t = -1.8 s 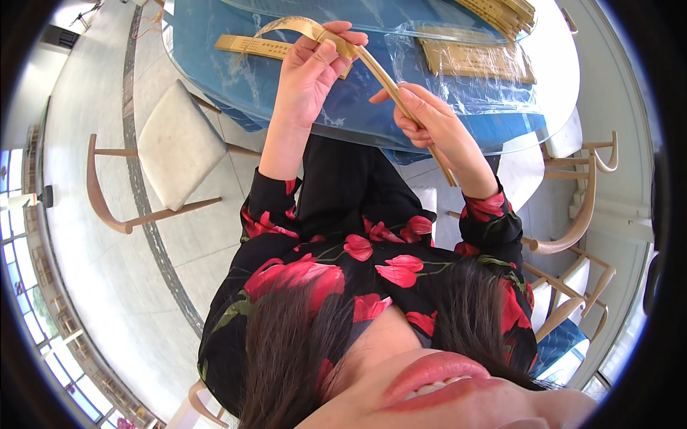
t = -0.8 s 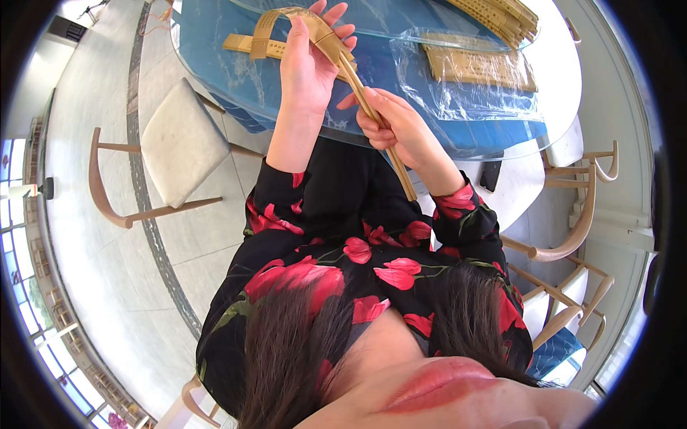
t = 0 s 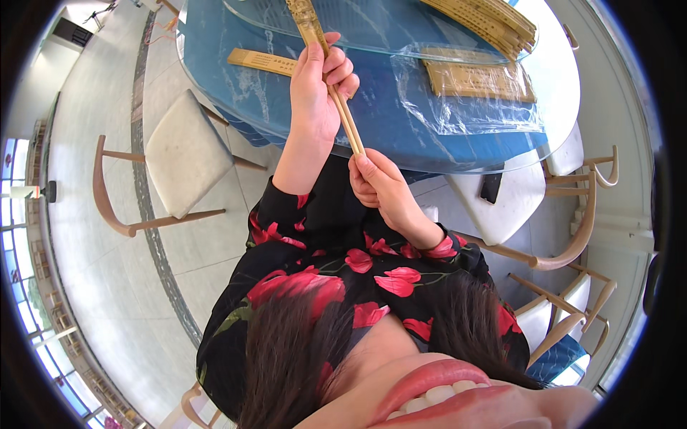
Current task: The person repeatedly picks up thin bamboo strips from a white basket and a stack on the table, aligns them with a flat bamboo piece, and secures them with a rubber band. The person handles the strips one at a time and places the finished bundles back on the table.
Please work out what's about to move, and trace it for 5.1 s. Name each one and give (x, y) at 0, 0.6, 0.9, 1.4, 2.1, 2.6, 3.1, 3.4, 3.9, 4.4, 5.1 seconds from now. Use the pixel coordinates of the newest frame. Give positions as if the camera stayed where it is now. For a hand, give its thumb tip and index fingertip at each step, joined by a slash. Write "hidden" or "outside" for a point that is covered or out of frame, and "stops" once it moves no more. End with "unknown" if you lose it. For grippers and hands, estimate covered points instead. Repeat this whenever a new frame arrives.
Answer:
pair of bamboo chopsticks: (339, 103) (324, 104) (356, 131) hidden hidden hidden hidden hidden hidden hidden hidden
printed tan paper chopstick sleeve: (303, 15) (277, 30) (317, 42) (370, 48) outside hidden hidden hidden hidden hidden hidden
pair of bamboo chopsticks: hidden hidden hidden hidden hidden hidden hidden (137, 8) outside outside (300, 8)
left hand: (312, 40)/(337, 35) (285, 44)/(314, 36) (320, 61)/(350, 63) (378, 87)/(402, 93) (389, 90)/(395, 91) outside unknown
right hand: (358, 154)/(355, 175) (358, 162)/(350, 176) (353, 143)/(357, 154) (398, 98)/(403, 81) (499, 7)/outside (459, 5)/outside (449, 16)/(442, 5) (438, 17)/(431, 7) (429, 21)/(420, 12) (431, 23)/(423, 15) (325, 44)/(328, 4)

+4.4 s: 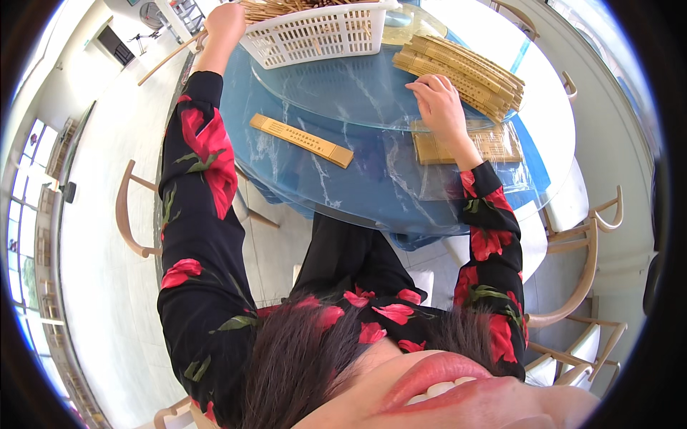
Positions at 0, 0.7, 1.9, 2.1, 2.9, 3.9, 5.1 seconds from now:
pair of bamboo chopsticks: (196, 39) (309, 89) (388, 120) (388, 119) (386, 119) (383, 127) (390, 119)
printed tan paper chopstick sleeve: (302, 139) (302, 139) (319, 139) (319, 138) (326, 131) (331, 134) (321, 128)
left hand: (247, 17)/(249, 16) (273, 58)/(281, 56) (331, 147)/(339, 137) (329, 146)/(337, 138) (333, 125)/(336, 126) (353, 139)/(356, 129) (352, 141)/(351, 126)
right hand: (430, 97)/(422, 89) (328, 119)/(333, 84) (378, 121)/(372, 108) (377, 124)/(371, 112) (363, 124)/(367, 124) (361, 141)/(368, 143) (378, 124)/(382, 127)

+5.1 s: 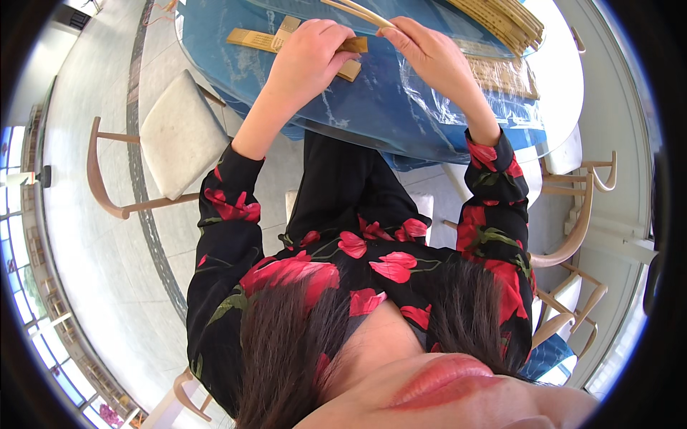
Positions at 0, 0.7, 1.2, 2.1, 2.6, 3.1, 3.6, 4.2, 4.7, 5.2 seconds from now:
pair of bamboo chopsticks: (399, 31) (424, 53) (411, 65) (355, 95) (341, 66) (355, 62) hidden hidden hidden hidden
printed tan paper chopstick sleeve: (313, 39) (312, 37) (308, 32) (292, 3) (302, 1) (324, 2) (383, 20) outside hidden hidden
left hand: (351, 54)/(350, 36) (347, 49)/(346, 34) (342, 36)/(343, 33) outside (311, 10)/(335, 1) (334, 11)/(359, 13) (384, 58)/(402, 62) (342, 70)/(348, 67) outside outside
right hand: (386, 36)/(387, 39) (411, 45)/(406, 61) (399, 57)/(386, 67) (365, 89)/(342, 99) (355, 98)/(347, 117) (355, 65)/(360, 80) (374, 33)/(371, 12) outside (402, 23)/(388, 1) (402, 28)/(390, 10)

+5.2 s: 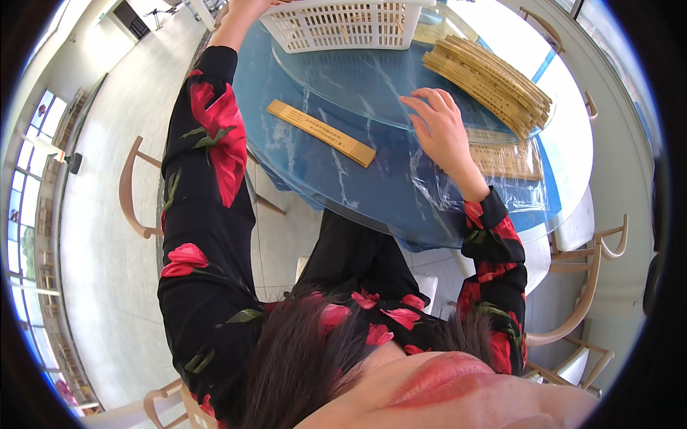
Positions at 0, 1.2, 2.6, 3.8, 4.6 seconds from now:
pair of bamboo chopsticks: hidden (416, 111) (431, 122) (414, 121) (421, 117)
printed tan paper chopstick sleeve: (322, 132) (322, 132) (339, 137) (360, 122) (361, 117)
left hand: outside (338, 121)/(347, 132) (348, 145)/(358, 138) (377, 118)/(378, 116) (394, 133)/(397, 117)
right hand: (417, 117)/(407, 100) (390, 115)/(355, 103) (403, 119)/(399, 109) (393, 130)/(395, 133) (399, 127)/(411, 131)

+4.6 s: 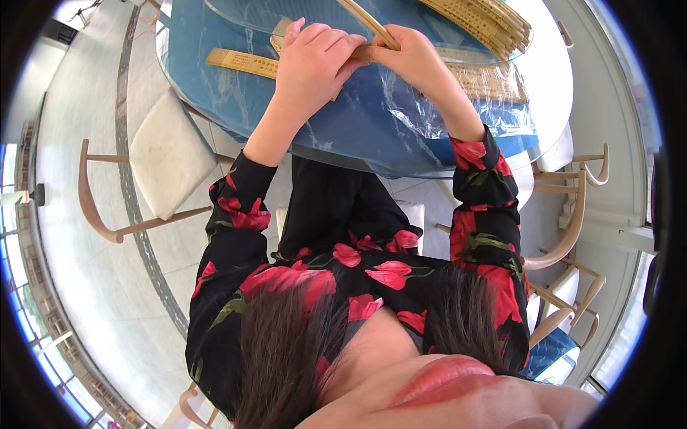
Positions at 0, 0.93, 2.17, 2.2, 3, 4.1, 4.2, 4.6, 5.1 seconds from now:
pair of bamboo chopsticks: (388, 39) (418, 53) (397, 41) (396, 41) (393, 47) (425, 61) (423, 66) (424, 69) (426, 75)
left hand: (357, 60)/(360, 42) (348, 57)/(336, 39) (354, 62)/(358, 37) (355, 62)/(359, 38) (357, 63)/(361, 42) (350, 59)/(351, 38) (353, 63)/(354, 42) (345, 58)/(349, 40) (346, 44)/(356, 41)
right hand: (363, 52)/(376, 56) (391, 48)/(385, 45) (374, 50)/(375, 50) (374, 51)/(374, 51) (367, 52)/(369, 51) (400, 55)/(390, 61) (398, 57)/(388, 64) (396, 59)/(368, 41) (386, 57)/(371, 33)

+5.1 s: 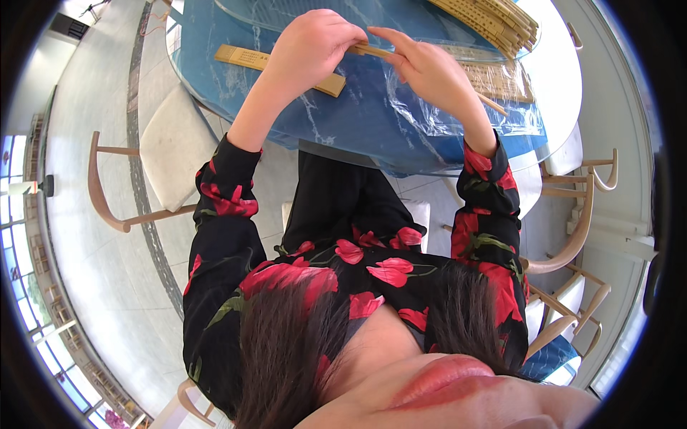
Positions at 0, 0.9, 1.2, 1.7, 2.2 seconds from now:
pair of bamboo chopsticks: (429, 72) (380, 82) (383, 82) (373, 87) (305, 49)
printed tan paper chopstick sleeve: (322, 40) outside outside (336, 6) outside
left hand: (349, 40)/(359, 38) outside (347, 4)/(349, 5) outside outside
right hand: (389, 54)/(374, 30) (366, 12)/(357, 22) (367, 14)/(357, 14) (351, 20)/(335, 27) (324, 63)/(319, 84)

